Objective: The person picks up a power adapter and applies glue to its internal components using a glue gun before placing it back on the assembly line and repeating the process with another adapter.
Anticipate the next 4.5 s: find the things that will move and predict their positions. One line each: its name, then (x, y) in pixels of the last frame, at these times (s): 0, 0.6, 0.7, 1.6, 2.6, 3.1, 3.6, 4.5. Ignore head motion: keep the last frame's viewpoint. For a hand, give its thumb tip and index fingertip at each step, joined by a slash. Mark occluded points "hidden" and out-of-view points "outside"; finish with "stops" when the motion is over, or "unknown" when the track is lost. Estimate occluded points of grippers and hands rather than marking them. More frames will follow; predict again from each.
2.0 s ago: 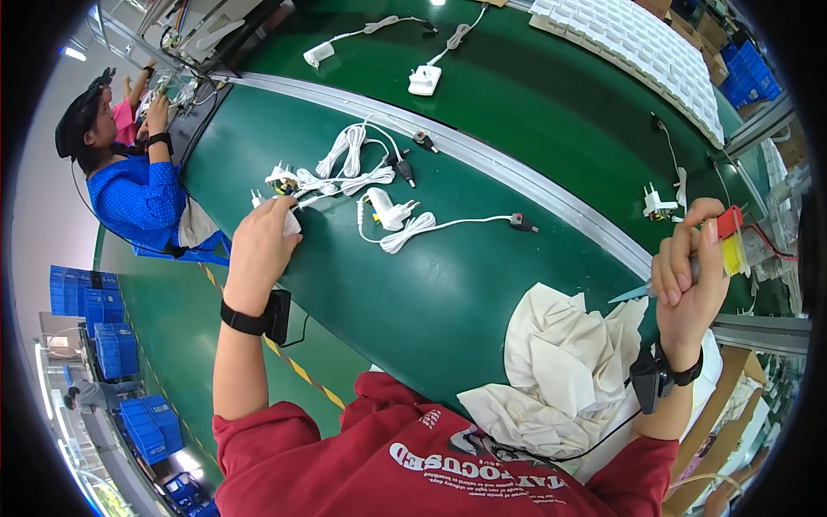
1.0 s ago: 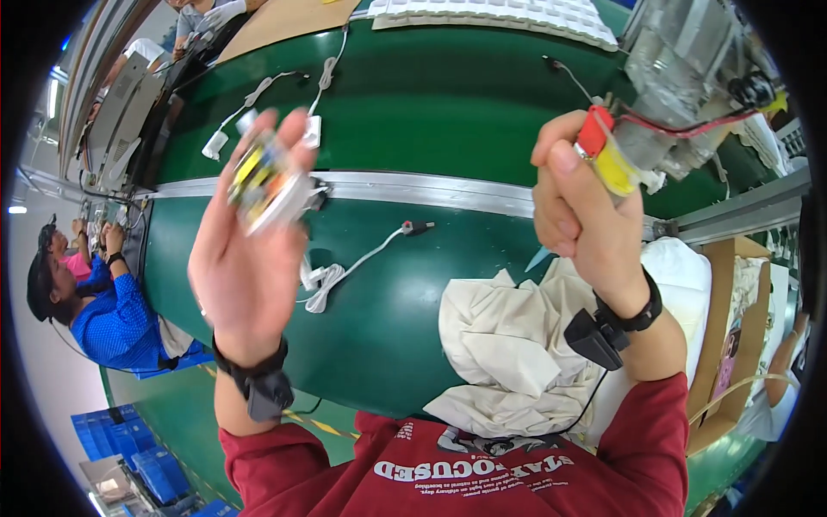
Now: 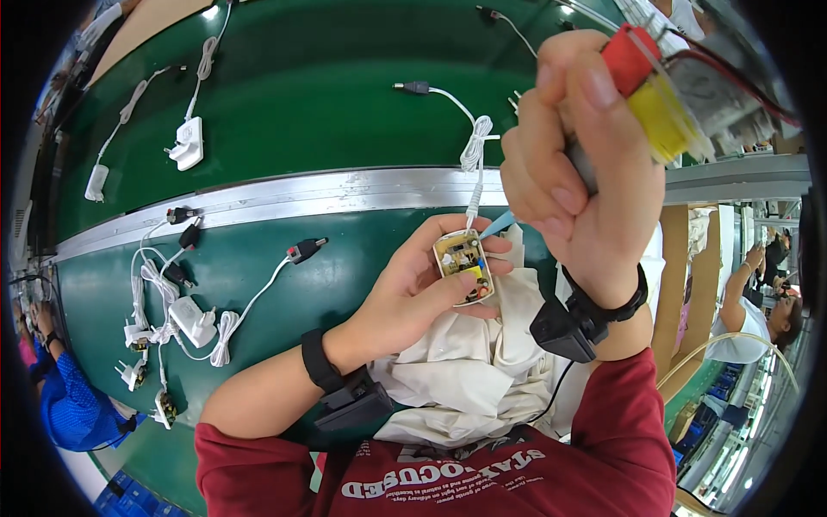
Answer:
glue gun with blue nozzle and red switch: (656, 119) (645, 121) (654, 126) (632, 120) (585, 135) (668, 153) (664, 147) (679, 216)
white power adapter with cable: (464, 266) (451, 267) (446, 258) (442, 225) (422, 110) (422, 119) stops
white power adapter with cable: (187, 145) (187, 145) (187, 145) (187, 145) (187, 145) (293, 101) (446, 278) (431, 296)
left hand: (476, 276)/(484, 225) (467, 274)/(478, 225) (462, 266)/(474, 219) (440, 227)/(458, 190) (444, 125)/(432, 97) (303, 125)/(274, 101) (452, 291)/(460, 237) (437, 306)/(456, 245)
right hand: (609, 58)/(546, 93) (572, 40)/(505, 85) (569, 43)/(503, 86) (589, 58)/(526, 99) (556, 97)/(490, 100) (582, 68)/(514, 84) (583, 64)/(505, 77) (577, 50)/(473, 120)

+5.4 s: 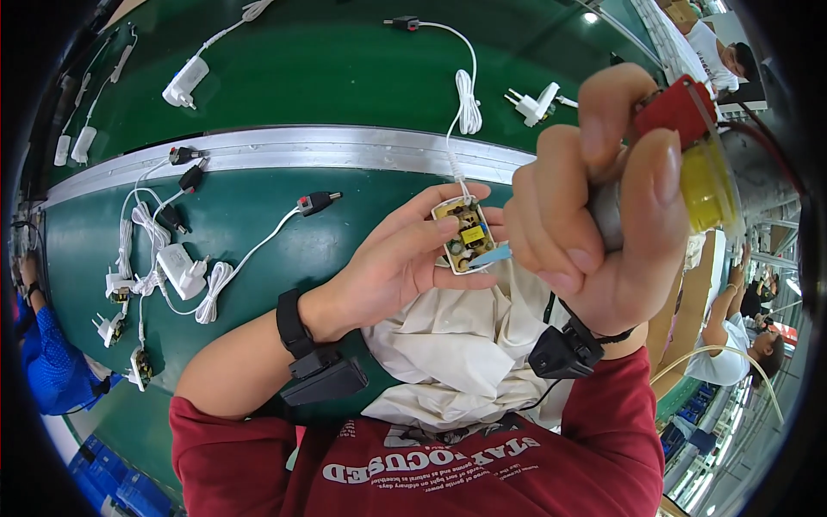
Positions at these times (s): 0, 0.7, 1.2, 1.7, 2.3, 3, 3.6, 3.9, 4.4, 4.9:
glue gun with blue nozzle and red switch: (704, 185) (704, 143) (667, 135) (675, 112) (653, 113) (607, 107) (575, 115) (565, 112) (582, 108) (580, 96)
white power adapter with cable: (464, 234) (469, 181) (616, 141) stops
white power adapter with cable: (186, 83) (186, 83) (186, 83) (417, 172) (469, 237) (432, 201) (429, 196) (426, 196) (435, 134) (443, 78)
left hand: (454, 216)/(486, 190) (486, 163)/(497, 142) (300, 32)/(289, 12) (401, 148)/(405, 142) (471, 266)/(484, 216) (430, 214)/(444, 181) (425, 194)/(447, 177) (421, 189)/(447, 177) (438, 93)/(444, 71) (169, 256)/(201, 218)
right hand: (685, 81)/(585, 103) (684, 78)/(575, 57) (613, 78)/(559, 81) (635, 43)/(570, 52) (595, 55)/(544, 78) (559, 55)/(509, 91) (547, 63)/(499, 109) (541, 59)/(468, 85) (562, 76)/(490, 58) (533, 56)/(478, 66)

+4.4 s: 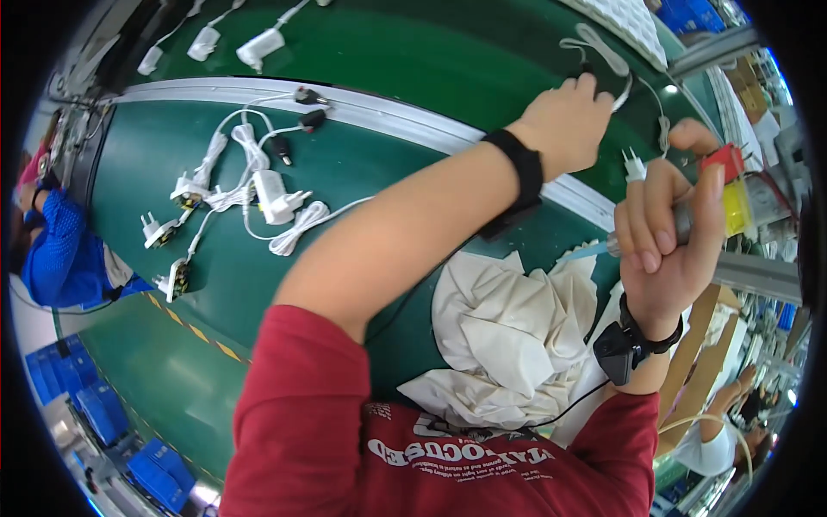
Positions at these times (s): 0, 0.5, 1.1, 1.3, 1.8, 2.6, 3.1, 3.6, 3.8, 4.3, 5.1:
glue gun with blue nozzle and red switch: (734, 207) (737, 196) (738, 202) (736, 190) (742, 162) (754, 153) (751, 143) (708, 138) (706, 139) (686, 138) (674, 143)
white power adapter with cable: (600, 174) (620, 120) stops
white power adapter with cable: (275, 196) (275, 196) (199, 97) (280, 222) outside (570, 230) (572, 217) (549, 181) (553, 174) (561, 165) (556, 118)
left hand: (587, 128)/(598, 108) (266, 182)/(318, 157) (225, 134)/(211, 116) (284, 231)/(265, 211) unknown
right hand: (726, 168)/(674, 123) (715, 142)/(665, 126) (708, 142)/(663, 139) (702, 129)/(658, 128) (700, 96)/(657, 100) (723, 87)/(688, 100) (718, 75)/(672, 86) (690, 86)/(647, 107) (689, 92)/(645, 111) (678, 93)/(625, 98) (667, 111)/(609, 89)

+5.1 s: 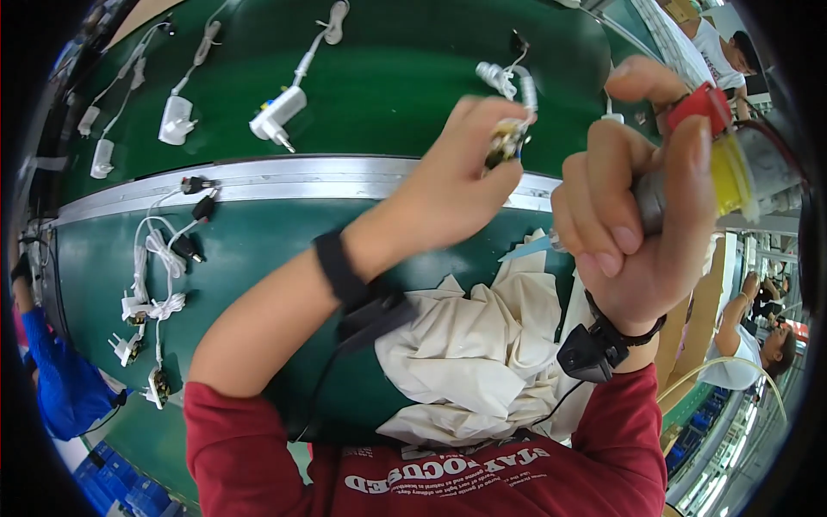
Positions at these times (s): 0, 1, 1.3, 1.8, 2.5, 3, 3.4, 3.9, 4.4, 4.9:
glue gun with blue nozzle and red switch: (728, 174) (700, 133) (684, 128) (691, 113) (637, 103) (614, 88) (587, 85) (630, 60) outside outside
white power adapter with cable: (507, 140) (478, 91) stops
white power adapter with cable: (278, 115) (430, 212) (463, 248) (454, 248) (428, 203) (432, 194) (429, 188) (467, 136) (506, 86) (506, 86)
left hand: (521, 156)/(522, 118) (434, 192)/(435, 168) (473, 265)/(491, 216) (470, 269)/(492, 216) (438, 211)/(456, 170) (430, 191)/(459, 164) (423, 182)/(456, 157) (506, 95)/(519, 40) (291, 78)/(271, 40) (255, 82)/(228, 70)
right hand: (711, 106)/(592, 66) (652, 54)/(573, 51) (636, 46)/(568, 71) (634, 16)/(567, 59) (595, 31)/(538, 87) (576, 27)/(508, 69) (544, 42)/(486, 65) (533, 73)/(515, 72) outside outside

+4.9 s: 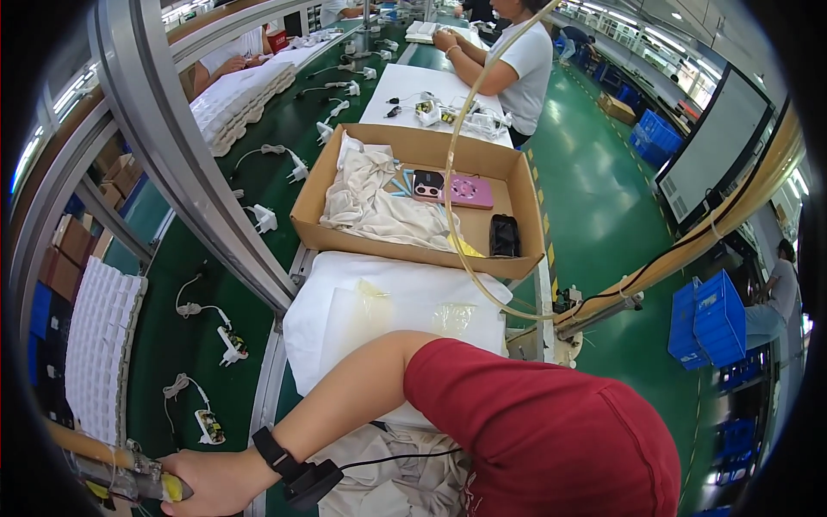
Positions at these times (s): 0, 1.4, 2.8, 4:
glue gun with blue nozzle and red switch: (136, 478) (173, 496) outside outside
white power adapter with cable: hidden (298, 505) outside hidden
left hand: (196, 512)/outside (310, 494)/(286, 469) (284, 514)/(264, 492) (223, 453)/(205, 454)
right hand: (173, 510)/(172, 494) (164, 503)/(181, 501) outside outside

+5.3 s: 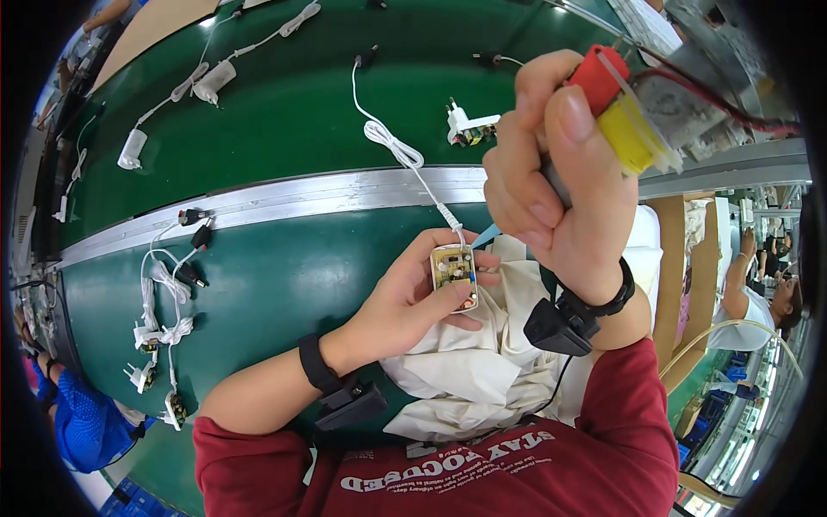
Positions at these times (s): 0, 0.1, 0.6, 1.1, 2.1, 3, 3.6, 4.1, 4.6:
glue gun with blue nozzle and red switch: (629, 132) (622, 140) (627, 135) (624, 164) (618, 156) (608, 163) (615, 90) (543, 70) (576, 51)
white power adapter with cable: (454, 278) (448, 279) (434, 280) (400, 262) hidden (455, 102) stops
white power adapter with cable: (215, 81) (215, 81) (215, 81) (215, 81) (215, 81) (215, 81) (350, 282) (325, 299) (306, 297)
left hand: (467, 284)/(476, 239) (465, 287)/(476, 239) (459, 290)/(472, 239) (433, 254)/(450, 217) unknown
right hand: (576, 76)/(516, 102) (573, 82)/(521, 115) (579, 43)/(502, 95) (592, 95)/(510, 140) (566, 85)/(460, 102) (532, 127)/(468, 133) (518, 23)/(451, 61) (417, 1)/(388, 95) outside/(409, 71)

